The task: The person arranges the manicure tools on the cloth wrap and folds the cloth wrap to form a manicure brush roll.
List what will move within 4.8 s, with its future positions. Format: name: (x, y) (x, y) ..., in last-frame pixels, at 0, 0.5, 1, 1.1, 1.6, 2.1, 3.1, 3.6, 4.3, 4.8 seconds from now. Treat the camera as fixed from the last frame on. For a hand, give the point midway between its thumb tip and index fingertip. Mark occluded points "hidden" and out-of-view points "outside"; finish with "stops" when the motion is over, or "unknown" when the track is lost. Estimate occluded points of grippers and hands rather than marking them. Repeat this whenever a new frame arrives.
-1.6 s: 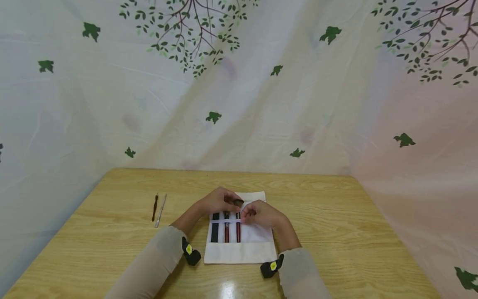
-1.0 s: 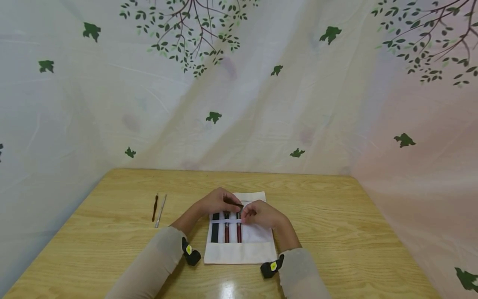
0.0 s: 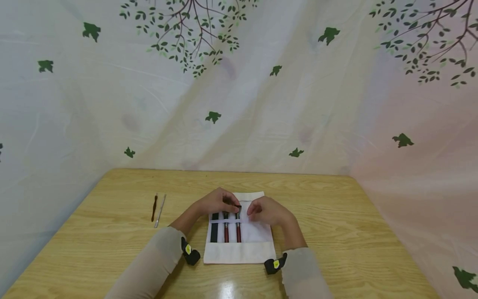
left hand: (240, 209) (240, 209) (240, 208) (240, 208) (241, 207) (225, 192) (176, 190) (168, 197) (175, 201) (179, 200)

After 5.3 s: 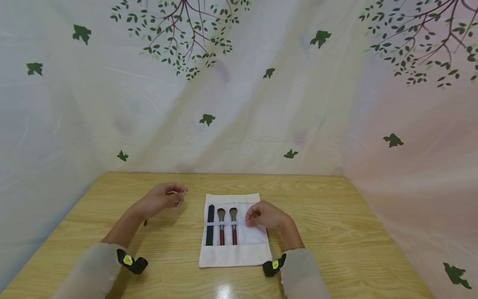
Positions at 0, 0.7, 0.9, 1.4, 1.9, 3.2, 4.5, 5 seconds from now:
thin clear nail tool: (179, 203) (213, 195) (221, 197) (234, 199) (239, 202) (240, 208) (242, 217) (242, 223)
left hand: (186, 193) (216, 182) (224, 183) (234, 183) (239, 189) (242, 193) (242, 199) (243, 205)

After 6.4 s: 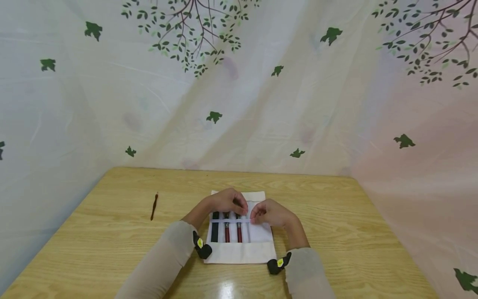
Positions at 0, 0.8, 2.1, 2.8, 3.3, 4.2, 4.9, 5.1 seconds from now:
thin dark red nail tool: (155, 206) (155, 206) (155, 206) (155, 206) (155, 206) (152, 208) (175, 199) (188, 198)
left hand: (247, 212) (247, 213) (239, 195) (187, 186) (161, 193) (162, 202) (183, 192) (194, 191)

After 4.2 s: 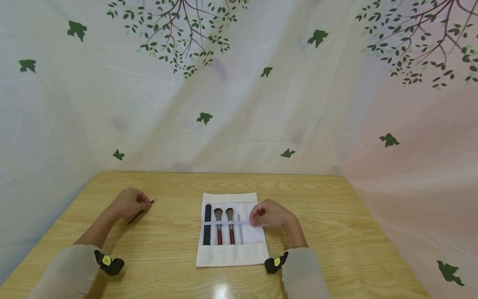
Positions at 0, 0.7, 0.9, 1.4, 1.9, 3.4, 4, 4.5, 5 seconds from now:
thin dark red nail tool: (141, 212) (165, 203) (178, 201) (211, 194) (234, 199) (246, 208) (246, 210) (247, 213) (246, 216)
left hand: (152, 206) (174, 195) (185, 193) (214, 186) (235, 190) (248, 199) (248, 197) (248, 200) (248, 201)

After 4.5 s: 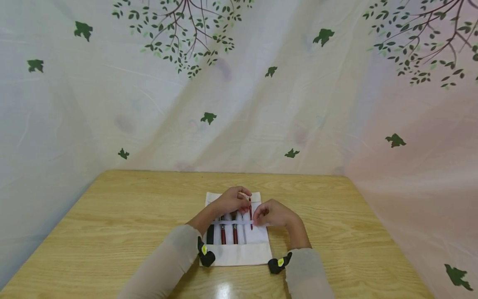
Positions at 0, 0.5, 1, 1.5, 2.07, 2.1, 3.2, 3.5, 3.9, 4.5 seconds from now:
white cloth wrap: (236, 231) (236, 231) (236, 231) (236, 230) (236, 230) (236, 230) (229, 228) (226, 229) (226, 230) (229, 226)
thin dark red nail tool: (251, 213) (250, 217) (250, 224) (250, 228) (242, 222) stops
left hand: (251, 200) (252, 201) (251, 207) (251, 211) (245, 203) (244, 202) (214, 203) (208, 206) (201, 215) (206, 212)
right hand: (256, 223) (256, 222) (257, 222) (256, 222) (256, 221) (256, 220) (244, 241) (249, 244) (258, 234) (256, 225)

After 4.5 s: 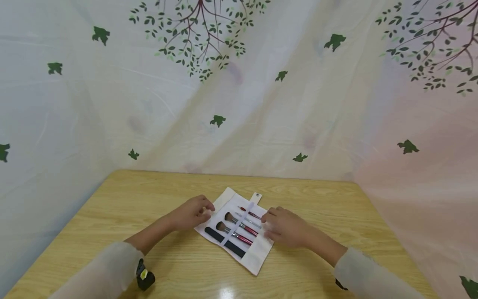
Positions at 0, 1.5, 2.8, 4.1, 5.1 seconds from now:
white cloth wrap: (237, 229) (240, 226) (241, 224) stops
left hand: (213, 214) (211, 225) (210, 249) (213, 219) (212, 219)
right hand: (264, 229) (261, 234) (267, 250) (274, 220) (273, 220)

